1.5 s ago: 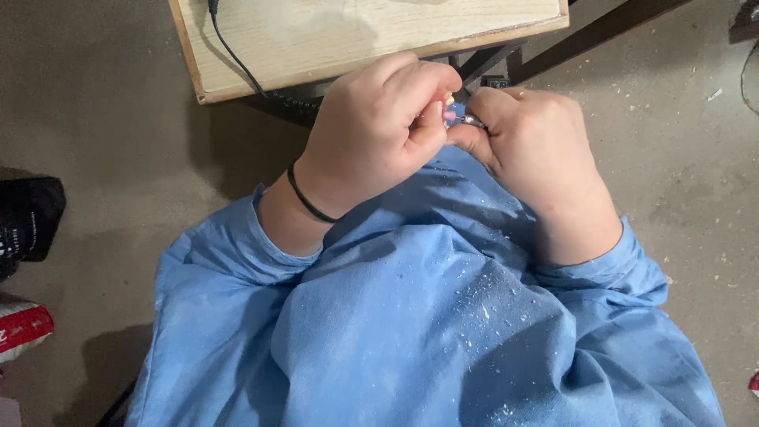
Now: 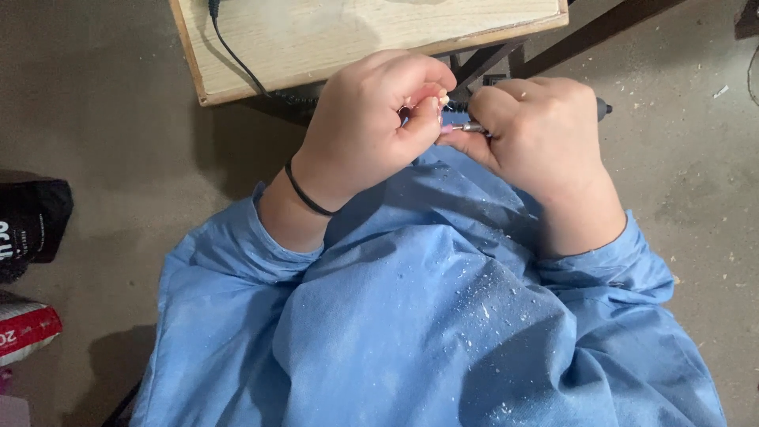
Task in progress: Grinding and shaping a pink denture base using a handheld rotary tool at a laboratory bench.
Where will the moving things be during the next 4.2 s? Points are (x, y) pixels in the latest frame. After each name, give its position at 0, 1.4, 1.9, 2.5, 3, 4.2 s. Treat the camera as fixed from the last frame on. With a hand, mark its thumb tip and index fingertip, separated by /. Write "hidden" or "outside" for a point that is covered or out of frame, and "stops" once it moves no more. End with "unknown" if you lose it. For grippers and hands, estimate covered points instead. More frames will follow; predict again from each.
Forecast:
pink partial denture: (429, 102) (439, 110) (441, 109) stops
corded rotary tool with pink bit: (477, 128) (507, 104) (497, 102) (488, 107) (496, 98) (490, 100)
left hand: (427, 99)/(442, 92) (447, 111)/(460, 106) (450, 108)/(468, 93) (446, 108)/(461, 93) (450, 107)/(466, 87) (440, 106)/(469, 90)
right hand: (438, 135)/(500, 131) (468, 103)/(512, 113) (468, 99)/(510, 115) (467, 96)/(507, 118) (468, 95)/(514, 117) (464, 98)/(500, 110)

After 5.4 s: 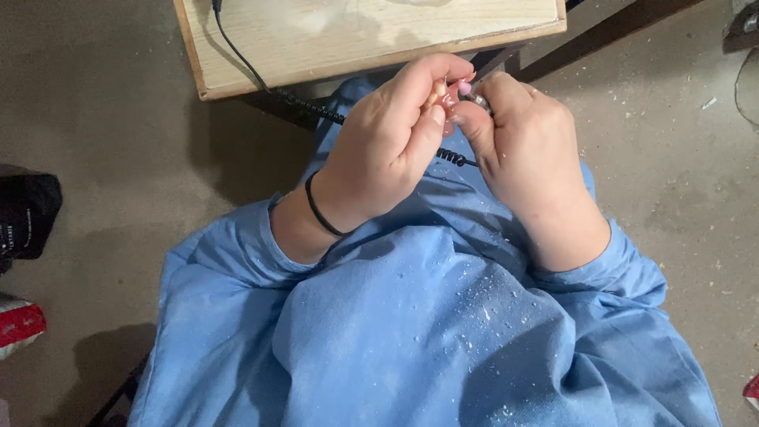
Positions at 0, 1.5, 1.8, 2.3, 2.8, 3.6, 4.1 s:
pink partial denture: (447, 101) (451, 97) (452, 100) (454, 99) (444, 117) (446, 121) (451, 122)
corded rotary tool with pink bit: (480, 103) (463, 109) (475, 101) (483, 98) (505, 113) (492, 133) (504, 138)
left hand: (435, 107)/(465, 74) (443, 100)/(469, 80) (446, 100)/(470, 77) (443, 101)/(469, 78) (451, 118)/(454, 102) (457, 124)/(477, 114) (460, 116)/(470, 103)
right hand: (459, 110)/(481, 107) (459, 117)/(461, 130) (470, 114)/(466, 118) (469, 113)/(489, 126) (484, 133)/(496, 121) (461, 156)/(483, 140) (469, 160)/(491, 129)

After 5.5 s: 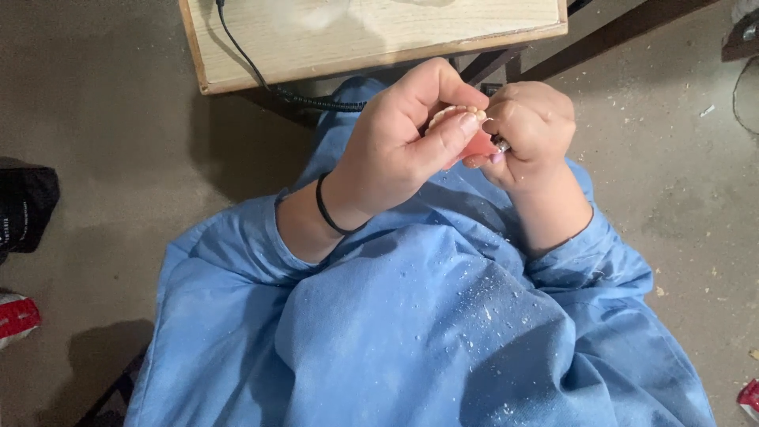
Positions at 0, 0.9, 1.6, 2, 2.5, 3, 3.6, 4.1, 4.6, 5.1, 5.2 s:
pink partial denture: (465, 130) (453, 112) (444, 106) (445, 108) (443, 107) (439, 104) (440, 102) (449, 113) (466, 125) stops
corded rotary tool with pink bit: (502, 145) (507, 131) (485, 124) (474, 126) (470, 128) (476, 121) (489, 132) (488, 135) (497, 136) (489, 133) (490, 136)
left hand: (472, 118)/(477, 115) (466, 113)/(474, 89) (457, 102)/(450, 90) (459, 102)/(449, 93) (461, 101)/(447, 97) (455, 94)/(445, 95) (458, 96)/(442, 90) (458, 106)/(444, 88) (466, 106)/(456, 101) (464, 114)/(455, 109) (464, 113)/(455, 109)
right hand: (485, 158)/(487, 131) (484, 149)/(491, 131) (462, 141)/(479, 134) (457, 140)/(471, 135) (452, 140)/(479, 140) (451, 141)/(481, 130) (457, 154)/(491, 140) (458, 149)/(484, 132) (478, 158)/(483, 140) (474, 159)/(474, 146) (474, 160)/(474, 149)

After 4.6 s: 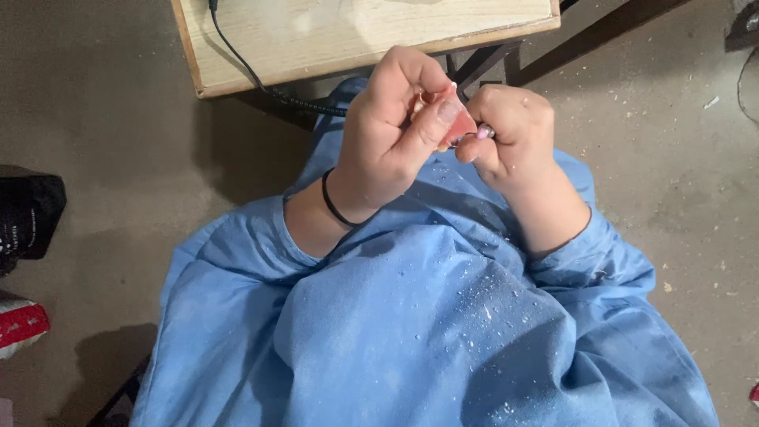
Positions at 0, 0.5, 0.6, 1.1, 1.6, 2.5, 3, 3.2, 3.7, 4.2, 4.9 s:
corded rotary tool with pink bit: (487, 130) (479, 128) (480, 131) (487, 130) (508, 117) (486, 120) (486, 124) (489, 115) (482, 118) stops
left hand: (450, 100)/(441, 96) (449, 108)/(441, 104) (449, 107)/(440, 104) (444, 99)/(443, 87) (469, 143)/(462, 72) (469, 149)/(450, 86) (470, 150)/(450, 86) (471, 151)/(451, 85) (466, 145)/(450, 86) (466, 142)/(450, 89) (466, 139)/(456, 93)
right hand: (467, 153)/(475, 136) (464, 154)/(466, 142) (464, 155)/(466, 145) (470, 147)/(473, 133) (494, 131)/(501, 128) (467, 127)/(494, 125) (461, 125)/(502, 129) (463, 127)/(500, 123) (457, 121)/(501, 130) (455, 123)/(506, 128) (454, 122)/(497, 131)

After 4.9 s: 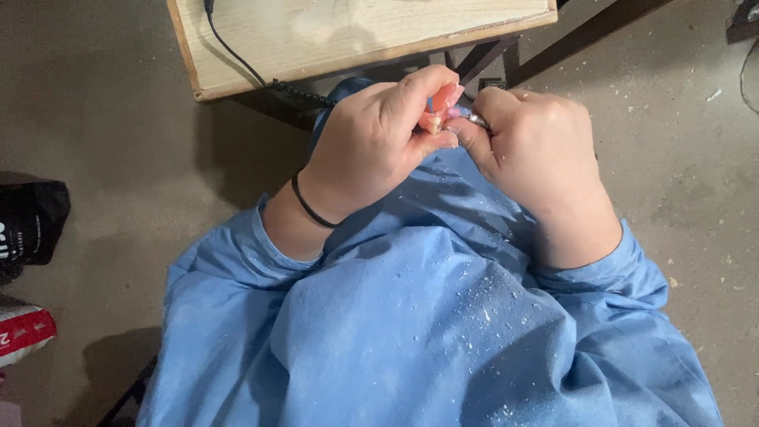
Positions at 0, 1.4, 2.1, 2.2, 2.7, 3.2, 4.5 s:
pink partial denture: (440, 108) (443, 108) (450, 104) (452, 104) (448, 114) (470, 105) (465, 113)
corded rotary tool with pink bit: (478, 119) (486, 123) (500, 112) (498, 116) (500, 130) (520, 122) (525, 109)
left hand: (463, 136)/(451, 89) (453, 137)/(453, 81) (458, 138)/(454, 78) (461, 139)/(459, 80) (452, 88)/(453, 79) (470, 132)/(492, 82) (472, 147)/(485, 88)
right hand: (450, 120)/(494, 128) (454, 134)/(503, 133) (460, 119)/(482, 110) (458, 118)/(475, 112) (447, 142)/(461, 129) (474, 122)/(495, 123) (514, 115)/(515, 123)

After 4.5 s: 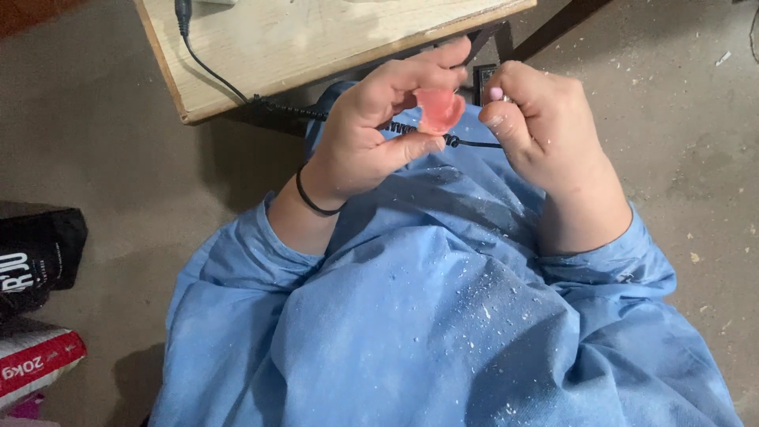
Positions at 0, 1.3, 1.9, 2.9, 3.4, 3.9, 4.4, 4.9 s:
pink partial denture: (439, 110) (450, 101) (448, 99) (440, 95) (428, 89) (455, 107) (447, 122) (432, 111)
corded rotary tool with pink bit: (504, 98) (479, 129) (475, 128) (474, 120) (501, 100) (517, 121) (491, 121) (478, 107)
left hand: (450, 143)/(455, 83) (468, 121)/(464, 106) (462, 108)/(469, 102) (455, 94)/(466, 95) (437, 107)/(438, 89) (465, 130)/(463, 128) (464, 155)/(458, 92) (452, 137)/(442, 81)
right hand: (490, 107)/(497, 113) (434, 136)/(515, 139) (439, 120)/(506, 136) (439, 119)/(506, 133) (458, 110)/(515, 107) (462, 109)/(472, 121) (462, 109)/(468, 110) (445, 109)/(512, 117)

